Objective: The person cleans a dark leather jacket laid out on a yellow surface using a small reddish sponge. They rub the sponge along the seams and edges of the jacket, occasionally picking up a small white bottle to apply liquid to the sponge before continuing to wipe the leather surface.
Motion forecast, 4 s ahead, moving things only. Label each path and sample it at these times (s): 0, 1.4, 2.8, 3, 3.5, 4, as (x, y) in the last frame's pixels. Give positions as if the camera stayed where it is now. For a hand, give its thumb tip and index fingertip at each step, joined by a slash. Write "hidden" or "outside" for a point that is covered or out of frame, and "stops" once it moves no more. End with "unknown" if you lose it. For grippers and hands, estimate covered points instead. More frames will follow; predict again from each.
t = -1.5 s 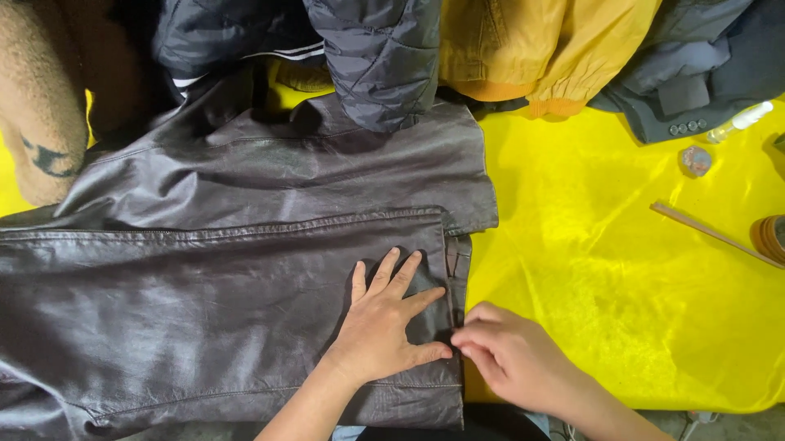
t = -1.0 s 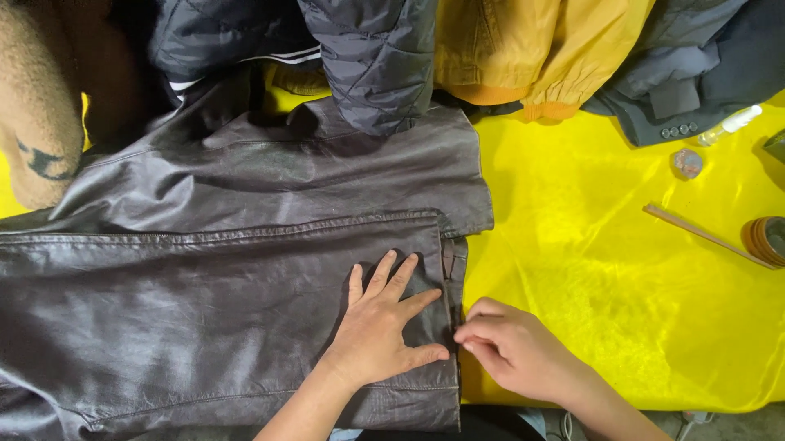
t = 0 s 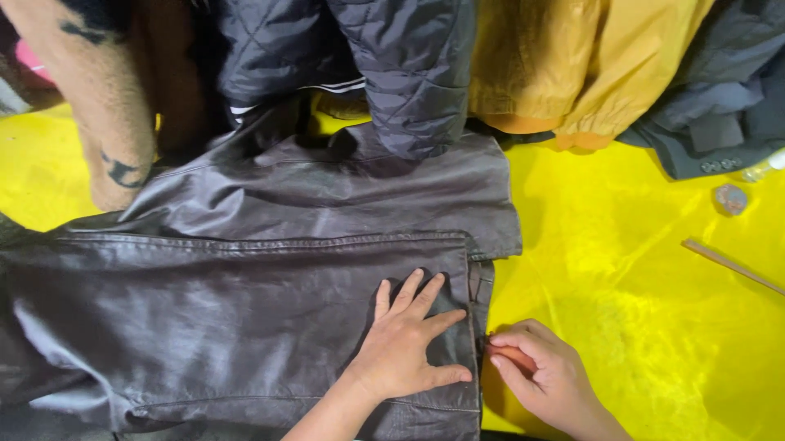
small reddish sponge: (512, 356) (512, 356) (486, 331) (486, 341) (491, 342) (500, 376)
right hand: (495, 355)/(491, 343) (494, 357)/(492, 342) (480, 336)/(474, 320) (478, 340)/(471, 329) (482, 340)/(473, 334) (486, 373)/(478, 372)

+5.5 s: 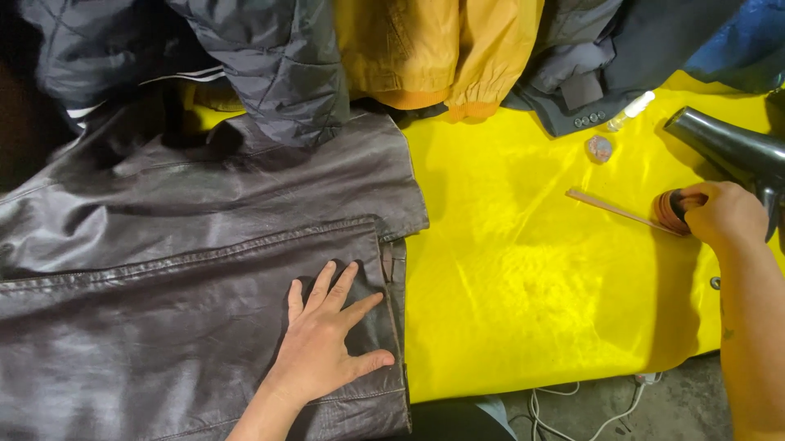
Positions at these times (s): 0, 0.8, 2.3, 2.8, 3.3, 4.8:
small reddish sponge: (691, 202) (693, 199) (409, 320) (409, 322) (415, 332) (412, 340)
left hand: (393, 361)/(381, 297) (393, 362)/(380, 297) (396, 363)/(379, 299) (397, 364)/(380, 298) (397, 365)/(380, 299) (398, 390)/(380, 299)
right hand: (698, 201)/(687, 192) (690, 203)/(703, 179) (409, 326)/(394, 308) (417, 327)/(393, 315) (420, 334)/(403, 334) (414, 344)/(397, 337)

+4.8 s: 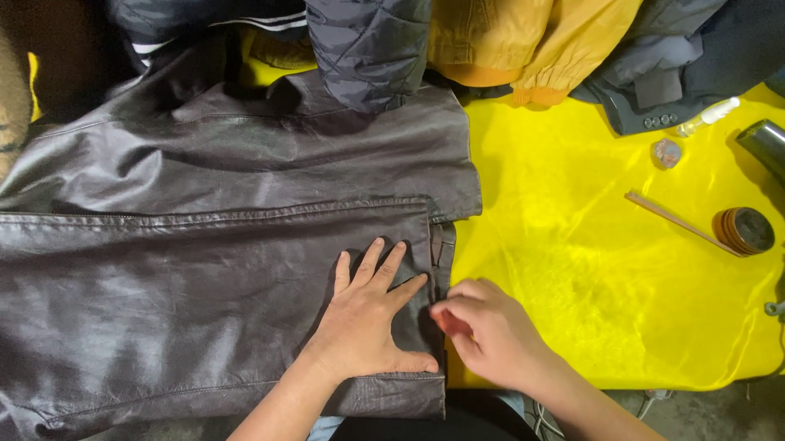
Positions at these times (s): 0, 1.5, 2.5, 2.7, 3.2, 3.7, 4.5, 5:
small reddish sponge: (453, 323) (464, 347) (450, 290) (452, 307) (455, 305) (459, 320) (464, 287) (449, 289)
left hand: (437, 371)/(424, 278) (439, 374)/(424, 276) (440, 363)/(420, 273) (440, 364)/(421, 274) (439, 363)/(423, 278) (456, 342)/(448, 310) (434, 323)/(423, 270) (444, 349)/(421, 269)
right hand: (454, 328)/(438, 319) (451, 347)/(449, 355) (440, 293)/(442, 275) (438, 309)/(438, 311) (456, 321)/(457, 306) (462, 342)/(467, 345) (462, 293)/(457, 274) (440, 300)/(435, 277)

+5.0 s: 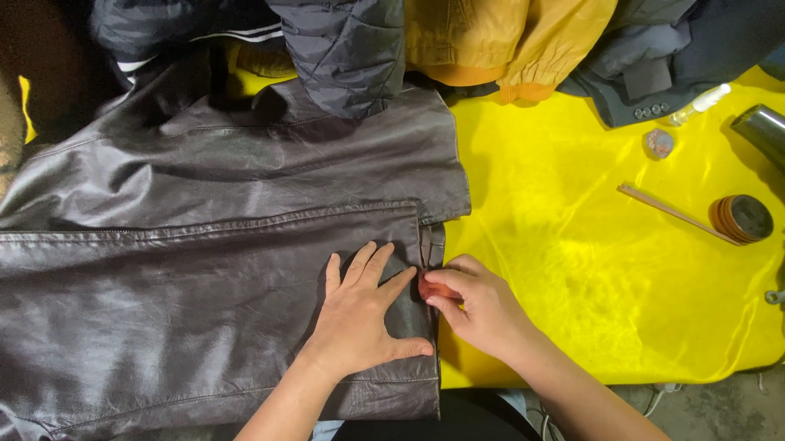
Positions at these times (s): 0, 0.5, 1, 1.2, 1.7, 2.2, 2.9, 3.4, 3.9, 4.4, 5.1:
small reddish sponge: (439, 289) (449, 313) (453, 332) (436, 293) (444, 309) (451, 324) (442, 287) (456, 305) (451, 339) (442, 253) (434, 271)
left hand: (435, 349)/(411, 270) (434, 351)/(412, 270) (434, 352)/(412, 270) (434, 351)/(412, 270) (435, 352)/(412, 270) (435, 353)/(413, 271) (436, 353)/(412, 270) (435, 354)/(412, 270) (436, 353)/(413, 270) (398, 259)/(407, 230) (402, 254)/(406, 221)
right hand: (431, 300)/(426, 277) (438, 316)/(430, 312) (438, 336)/(429, 331) (428, 299)/(421, 286) (434, 316)/(427, 307) (438, 326)/(430, 320) (429, 303)/(425, 282) (447, 311)/(431, 301) (441, 343)/(428, 337) (436, 258)/(428, 236) (428, 279)/(421, 259)

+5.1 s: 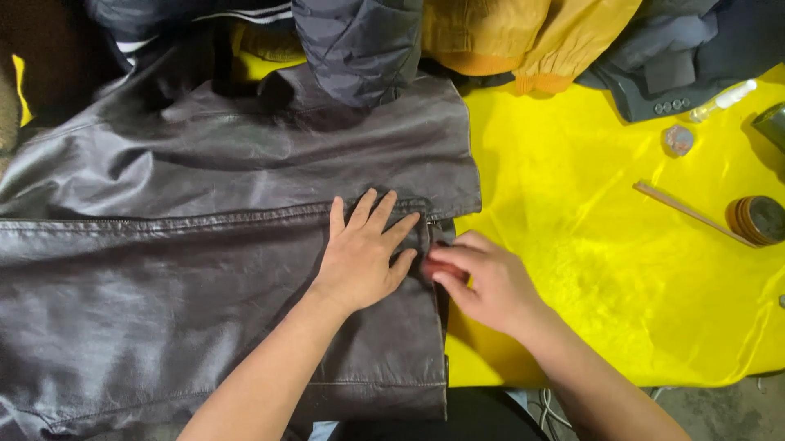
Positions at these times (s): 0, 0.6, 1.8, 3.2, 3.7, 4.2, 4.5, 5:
small reddish sponge: (444, 269) (455, 343) (455, 307) (481, 292) (435, 235) (447, 251) (451, 234) (443, 240)
left hand: (411, 251)/(415, 216) (414, 248)/(416, 215) (412, 247)/(404, 210) (419, 265)/(425, 242) (418, 269)/(412, 246) (412, 260)/(413, 234) (415, 236)/(406, 201) (416, 209)/(406, 194)
right hand: (437, 277)/(430, 256) (448, 356)/(440, 343) (456, 333)/(456, 305) (475, 313)/(488, 274) (423, 245)/(422, 230) (438, 262)/(435, 246) (444, 248)/(446, 219) (435, 252)/(433, 226)

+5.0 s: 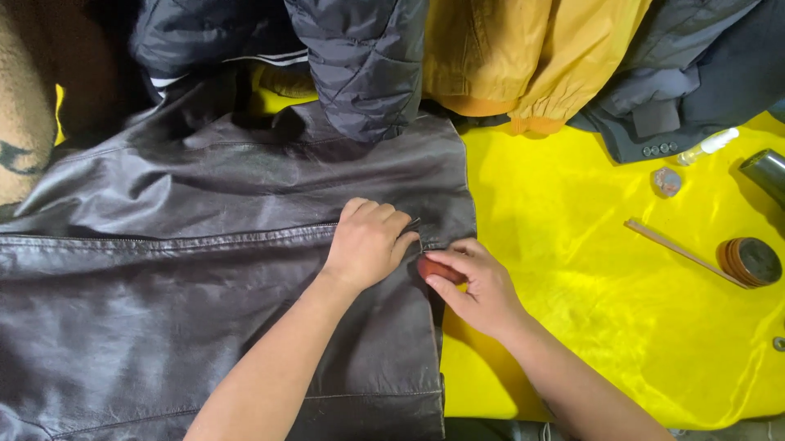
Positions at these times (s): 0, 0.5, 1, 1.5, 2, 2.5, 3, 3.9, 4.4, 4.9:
small reddish sponge: (439, 268) (443, 307) (439, 333) (427, 320) (454, 320) stops
small white-capped spray bottle: (708, 146) (708, 146) (708, 146) (708, 146) (708, 146) (708, 146) (667, 155) (452, 292) (459, 310) (467, 328)
right hand: (430, 278)/(429, 254) (435, 311)/(430, 303) (421, 333)/(419, 338) (418, 328)/(416, 318) (627, 192)/(641, 167) (700, 143)/(751, 133) (661, 156)/(668, 130) (448, 290)/(427, 271) (453, 315)/(438, 295) (457, 334)/(442, 312)

